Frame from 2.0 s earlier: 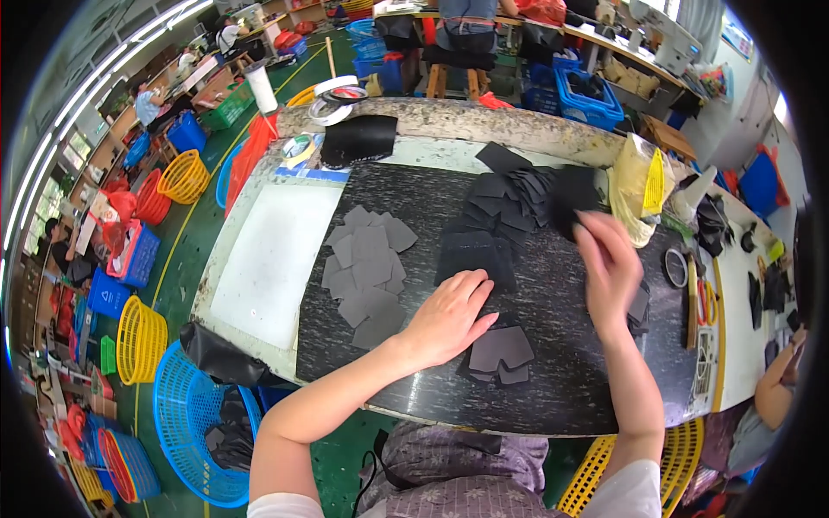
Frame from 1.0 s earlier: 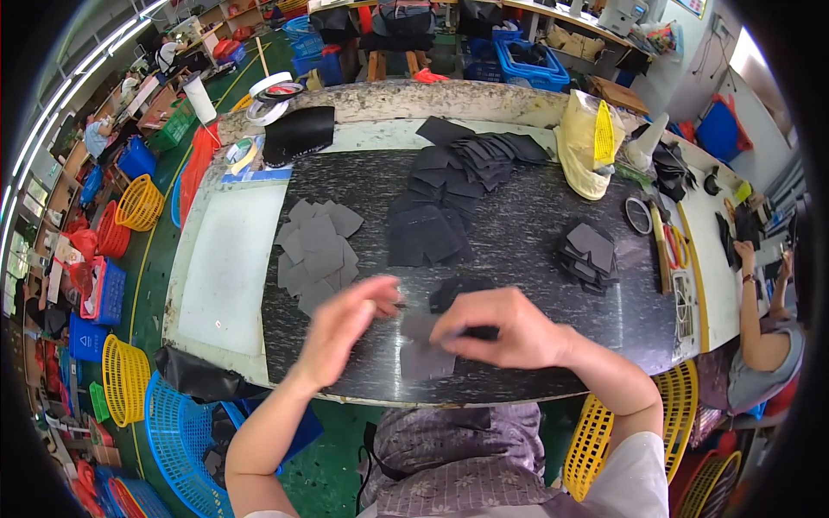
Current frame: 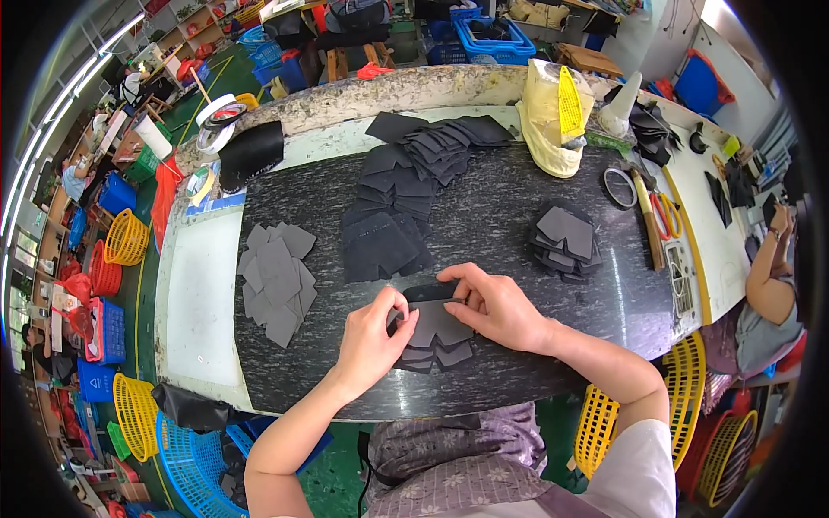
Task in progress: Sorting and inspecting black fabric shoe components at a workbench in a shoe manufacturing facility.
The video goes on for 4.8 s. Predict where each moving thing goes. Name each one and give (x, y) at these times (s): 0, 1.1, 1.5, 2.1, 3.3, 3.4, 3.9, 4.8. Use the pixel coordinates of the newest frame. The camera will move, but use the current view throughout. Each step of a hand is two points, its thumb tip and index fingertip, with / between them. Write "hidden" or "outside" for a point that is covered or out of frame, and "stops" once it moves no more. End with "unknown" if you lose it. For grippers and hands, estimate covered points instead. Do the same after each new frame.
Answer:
grey notched fabric piece: hidden hidden (417, 338) (432, 324) hidden hidden hidden hidden
black fabric piece: (382, 245) (426, 169) (427, 223) (427, 294) hidden hidden hidden hidden
black fabric piece: hidden hidden hidden hidden (420, 357) (422, 354) (427, 344) (436, 324)
grey notched fabric piece: hidden hidden hidden hidden hidden (324, 300) (324, 287) (366, 313)
left hand: (415, 313)/(399, 314) (369, 265)/(365, 257) (409, 310)/(411, 302) (411, 326)/(410, 315) (297, 286)/(288, 271) (317, 274)/(311, 266) (341, 323)/(336, 311) (377, 338)/(379, 327)
right hand: (450, 311)/(446, 279) (446, 235)/(440, 215) (424, 332)/(415, 305) (438, 319)/(447, 288) (416, 357)/(405, 344) (358, 339)/(347, 330) (352, 321)/(343, 286) (401, 333)/(378, 312)

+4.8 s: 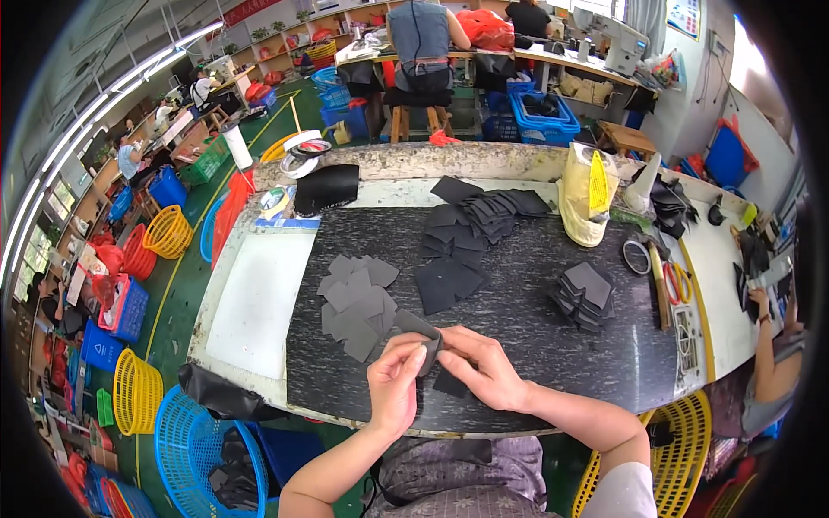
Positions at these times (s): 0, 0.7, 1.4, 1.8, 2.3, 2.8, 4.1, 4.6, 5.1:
grey notched fabric piece: (418, 333) (469, 382) (470, 377) (470, 377) hidden hidden hidden hidden hidden
grey notched fabric piece: hidden (418, 430) (410, 388) hidden hidden hidden (469, 387) hidden hidden
black fabric piece: (448, 281) (448, 281) (444, 276) (463, 248) (472, 364) (469, 365) (475, 366) hidden hidden
pile of black fabric pieces: (482, 215) (482, 215) (482, 215) (482, 215) (482, 215) (482, 215) (482, 215) (481, 221) (460, 233)
left hand: (424, 355)/(428, 346) (432, 385)/(432, 347) (425, 356)/(420, 345) (453, 330)/(454, 311) (447, 395)/(450, 388) (451, 404)/(445, 390) (448, 378)/(438, 368) (467, 265)/(454, 212) (439, 263)/(441, 226)
right hand: (445, 354)/(428, 334) (492, 377)/(486, 375) (470, 288)/(465, 279) (491, 271)/(490, 262) (480, 367)/(479, 356) (459, 460)/(445, 436) (493, 376)/(500, 354) (518, 246)/(503, 202) (512, 240)/(477, 205)

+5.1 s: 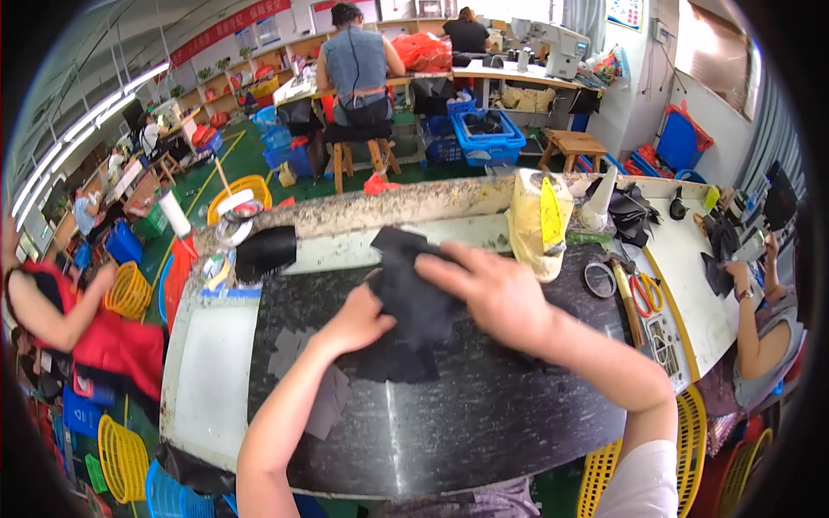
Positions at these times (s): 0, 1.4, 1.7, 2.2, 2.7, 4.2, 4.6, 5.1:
black fabric piece: hidden (426, 470) (405, 476) (413, 459) (413, 459) (413, 459) hidden hidden
grey notched fabric piece: hidden (333, 404) (330, 400) (331, 400) (415, 466) (439, 450) hidden hidden
black fabric piece: hidden (447, 386) (447, 386) (447, 386) (447, 386) (456, 394) (423, 440) (423, 440)
grey notched fabric piece: hidden hidden hidden hidden hidden (318, 387) (331, 388) (433, 450)
left hand: (398, 319)/(396, 280) (418, 408)/(427, 391) (320, 411)/(312, 393) (322, 415)/(317, 406) (393, 473)/(373, 446) (418, 425)/(424, 408) (326, 413)/(317, 402) (418, 456)/(413, 433)
right hand: (469, 294)/(428, 264) (445, 450)/(448, 425) (407, 438)/(397, 420) (355, 397)/(329, 383) (429, 463)/(408, 438) (484, 409)/(486, 408) (352, 384)/(333, 365) (444, 446)/(436, 417)

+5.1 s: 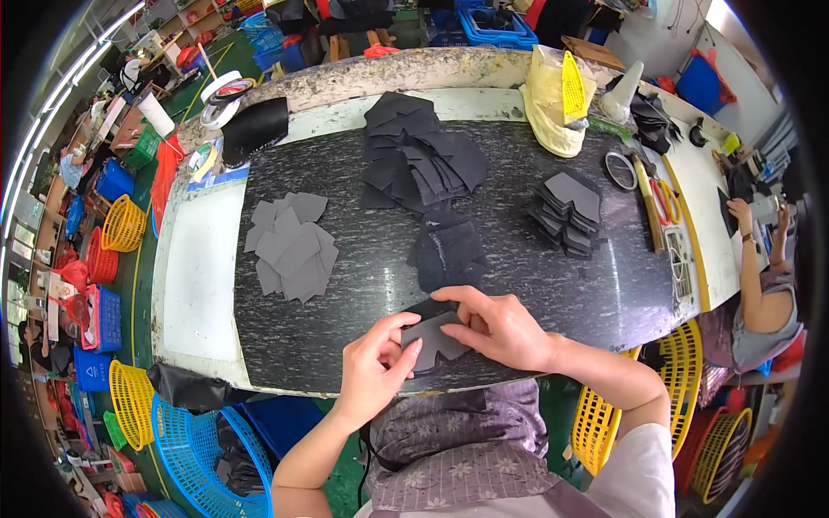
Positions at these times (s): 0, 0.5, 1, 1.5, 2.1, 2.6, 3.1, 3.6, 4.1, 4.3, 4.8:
black fabric piece: (449, 251) (458, 252) (450, 256) (536, 283) (417, 324) (417, 324) (417, 324) (417, 324) (417, 324) (417, 324) hidden
grey notched fabric piece: hidden hidden hidden (317, 265) (312, 273) (295, 232) (435, 327) (424, 336) (434, 332) (427, 336) hidden
black fabric piece: hidden hidden hidden hidden hidden (459, 251) (459, 251) (459, 251) (450, 250) (429, 272) (428, 343)
grey notched fabric piece: hidden hidden hidden hidden hidden hidden (303, 256) (303, 256) (303, 256) (303, 256) (314, 278)
left hand: (417, 348)/(412, 319) (416, 332)/(411, 317) (422, 281)/(420, 255) (434, 291)/(447, 257) (301, 265)/(291, 249) (312, 257)/(306, 254) (404, 339)/(400, 305) (401, 349)/(395, 306) (407, 344)/(414, 326) (349, 314)/(346, 298) (300, 272)/(296, 257)
right hand: (447, 335)/(438, 299) (481, 287)/(468, 269) (468, 289)/(455, 270) (534, 260)/(539, 249) (311, 267)/(299, 244) (342, 289)/(326, 241) (432, 321)/(418, 308) (440, 332)/(429, 295) (471, 286)/(460, 251) (482, 298)/(463, 270) (339, 315)/(328, 306)

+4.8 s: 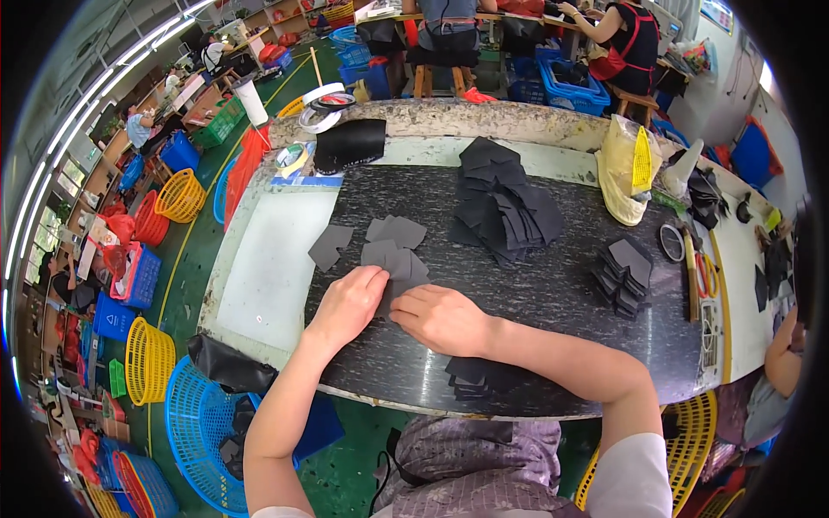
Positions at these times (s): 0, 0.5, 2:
pile of black fabric pieces: (505, 210) (505, 210) (511, 241)
grey notched fabric piece: (392, 293) (448, 342) hidden
left hand: (377, 285)/(377, 270) (421, 344)/(419, 318) (490, 297)/(506, 253)
right hand: (406, 331)/(399, 321) (469, 359)/(457, 347) (584, 280)/(587, 240)

